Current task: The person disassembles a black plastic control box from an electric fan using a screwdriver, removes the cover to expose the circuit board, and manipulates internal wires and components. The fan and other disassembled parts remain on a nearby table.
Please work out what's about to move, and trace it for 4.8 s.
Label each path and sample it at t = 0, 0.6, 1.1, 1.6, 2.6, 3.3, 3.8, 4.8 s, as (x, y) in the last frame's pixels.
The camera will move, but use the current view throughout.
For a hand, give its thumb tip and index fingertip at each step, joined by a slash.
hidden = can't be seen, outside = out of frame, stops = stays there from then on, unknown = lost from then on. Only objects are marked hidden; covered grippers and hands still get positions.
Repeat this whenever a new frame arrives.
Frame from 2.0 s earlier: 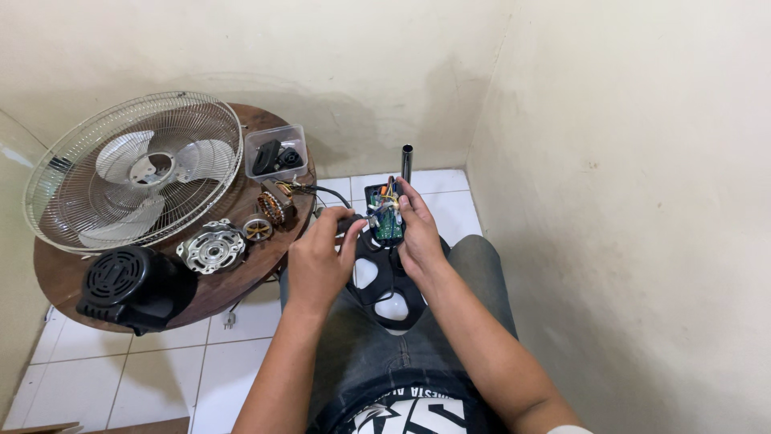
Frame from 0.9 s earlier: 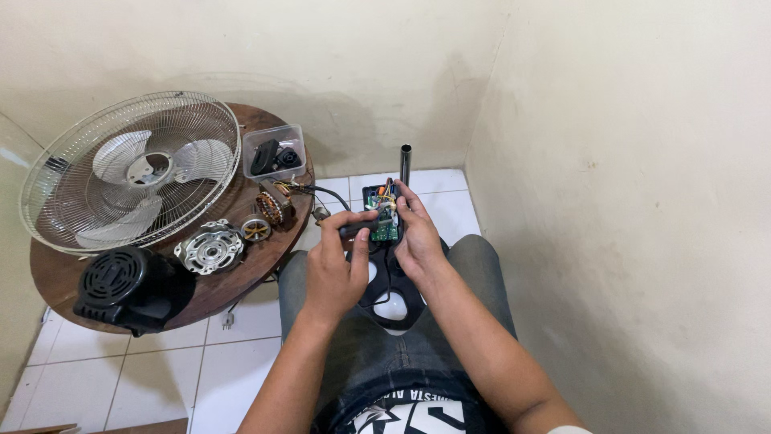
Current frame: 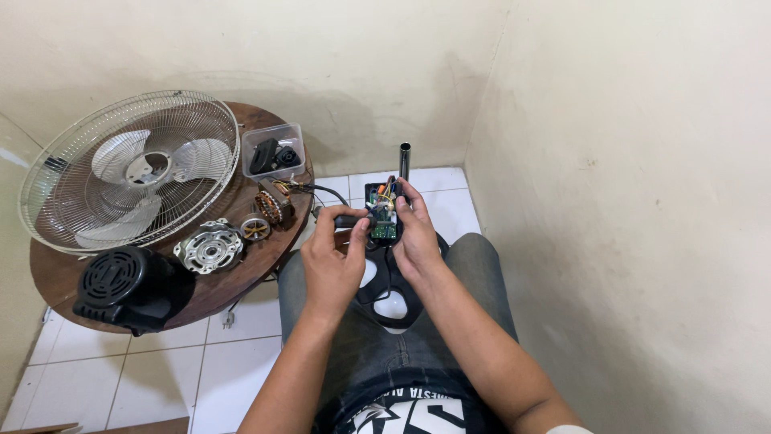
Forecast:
small black-handled screwdriver: (354, 222) (368, 221) (370, 224) (377, 225) (372, 221) (376, 227) (371, 227) (363, 226)
left hand: (364, 220)/(354, 214) (364, 228)/(365, 203) (374, 228)/(366, 220) (375, 232)/(379, 212) (371, 227)/(374, 195) (378, 231)/(377, 219) (378, 226)/(380, 208) (377, 224)/(367, 217)

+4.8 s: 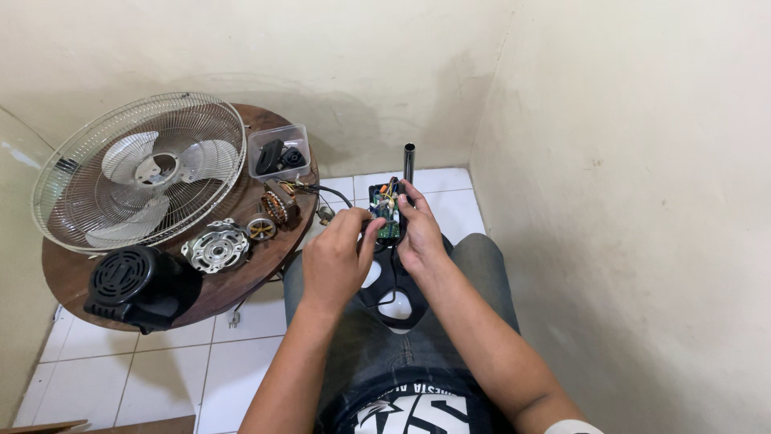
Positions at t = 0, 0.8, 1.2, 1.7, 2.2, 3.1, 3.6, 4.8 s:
left hand: (380, 222)/(370, 215) (378, 223)/(366, 213) (370, 225)/(359, 212) (368, 222)/(357, 214) (360, 216)/(347, 210) (369, 226)/(361, 219) (367, 228)/(366, 221) (359, 216)/(343, 220)

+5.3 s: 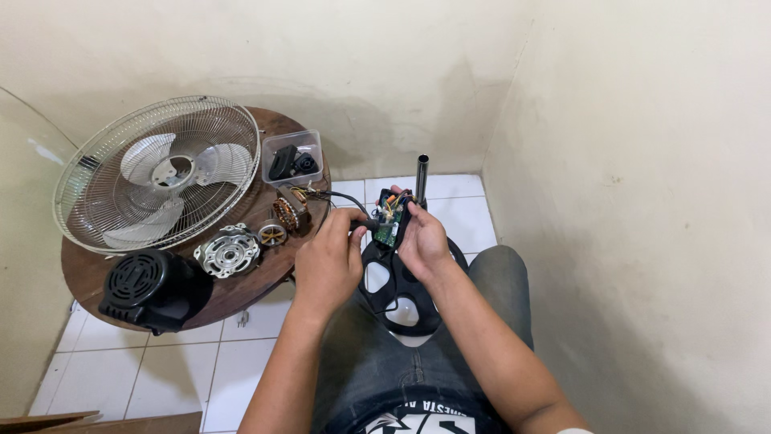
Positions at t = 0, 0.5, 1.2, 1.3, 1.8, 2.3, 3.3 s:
black control box with green circuit board: (390, 219) (383, 209) (355, 184) (355, 181) (366, 173) (380, 159) (399, 149)
small black-handled screwdriver: (365, 224) (357, 204) (323, 164) (321, 160) (333, 151) (349, 141) (379, 129)
left hand: (362, 228)/(358, 219) (360, 208)/(352, 199) (322, 168)/(314, 160) (322, 164)/(312, 155) (333, 154)/(327, 144) (346, 145)/(342, 138) (377, 132)/(373, 126)
right hand: (411, 201)/(391, 189) (404, 190)/(381, 187) (370, 163)/(352, 160) (370, 160)/(353, 156) (382, 152)/(364, 147) (398, 137)/(379, 132) (417, 127)/(398, 126)

